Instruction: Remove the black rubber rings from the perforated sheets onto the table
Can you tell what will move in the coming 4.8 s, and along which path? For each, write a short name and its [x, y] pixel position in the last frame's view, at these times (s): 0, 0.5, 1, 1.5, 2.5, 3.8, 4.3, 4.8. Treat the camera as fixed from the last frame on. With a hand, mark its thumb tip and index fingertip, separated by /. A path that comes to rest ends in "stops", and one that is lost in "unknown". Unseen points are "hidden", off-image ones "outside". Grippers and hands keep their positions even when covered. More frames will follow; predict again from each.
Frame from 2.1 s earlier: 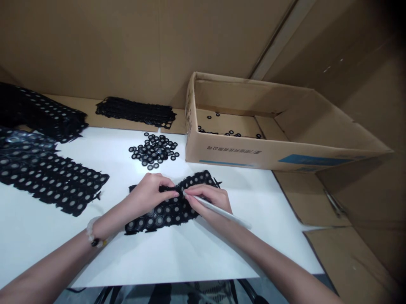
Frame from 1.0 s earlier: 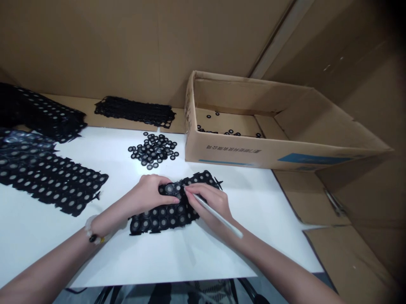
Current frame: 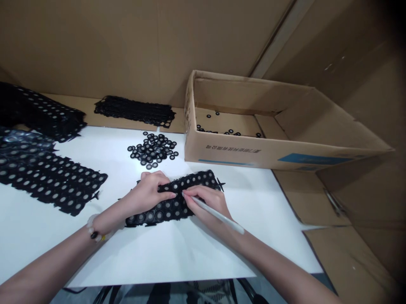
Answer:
black perforated rubber sheet: [173, 200] [177, 199] [178, 198] stops

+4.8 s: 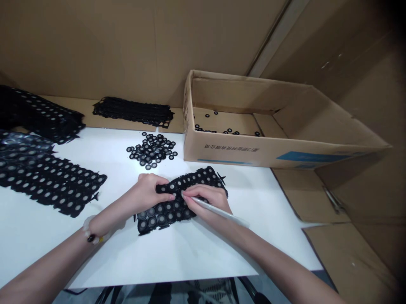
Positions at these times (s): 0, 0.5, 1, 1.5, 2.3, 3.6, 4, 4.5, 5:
black perforated rubber sheet: [180, 200] [182, 197] [183, 193] [185, 193] [185, 194] [184, 194] [186, 195] [198, 205] [197, 207]
white pen-shaped tool: [216, 210] [214, 213] [237, 202] [225, 210] [228, 216] [231, 209] [236, 213] [248, 218] [243, 187]
left hand: [176, 195]/[167, 198] [175, 194]/[169, 194] [175, 183]/[173, 189] [180, 189]/[177, 191] [177, 195]/[174, 197] [174, 186]/[170, 190] [179, 194]/[174, 194] [175, 204]/[169, 204] [173, 191]/[173, 194]
right hand: [188, 196]/[183, 200] [188, 194]/[183, 196] [201, 186]/[198, 188] [193, 192]/[189, 195] [193, 195]/[190, 200] [195, 190]/[193, 194] [202, 187]/[191, 183] [235, 206]/[230, 213] [214, 177]/[202, 185]

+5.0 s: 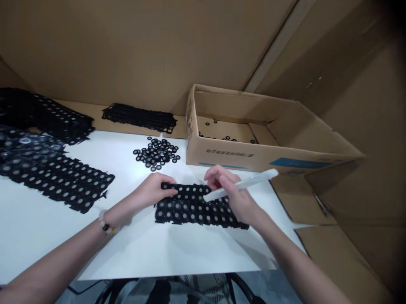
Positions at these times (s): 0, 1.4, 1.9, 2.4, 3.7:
white pen-shaped tool: [241, 185] [216, 204] [217, 210] [215, 209] [220, 206]
left hand: [178, 191]/[177, 193] [184, 190]/[181, 191] [178, 200]/[167, 203] [178, 198]/[168, 199] [183, 191]/[178, 192]
right hand: [217, 176]/[205, 184] [194, 190]/[191, 192] [194, 198]/[192, 202] [192, 198]/[189, 202] [195, 192]/[193, 195]

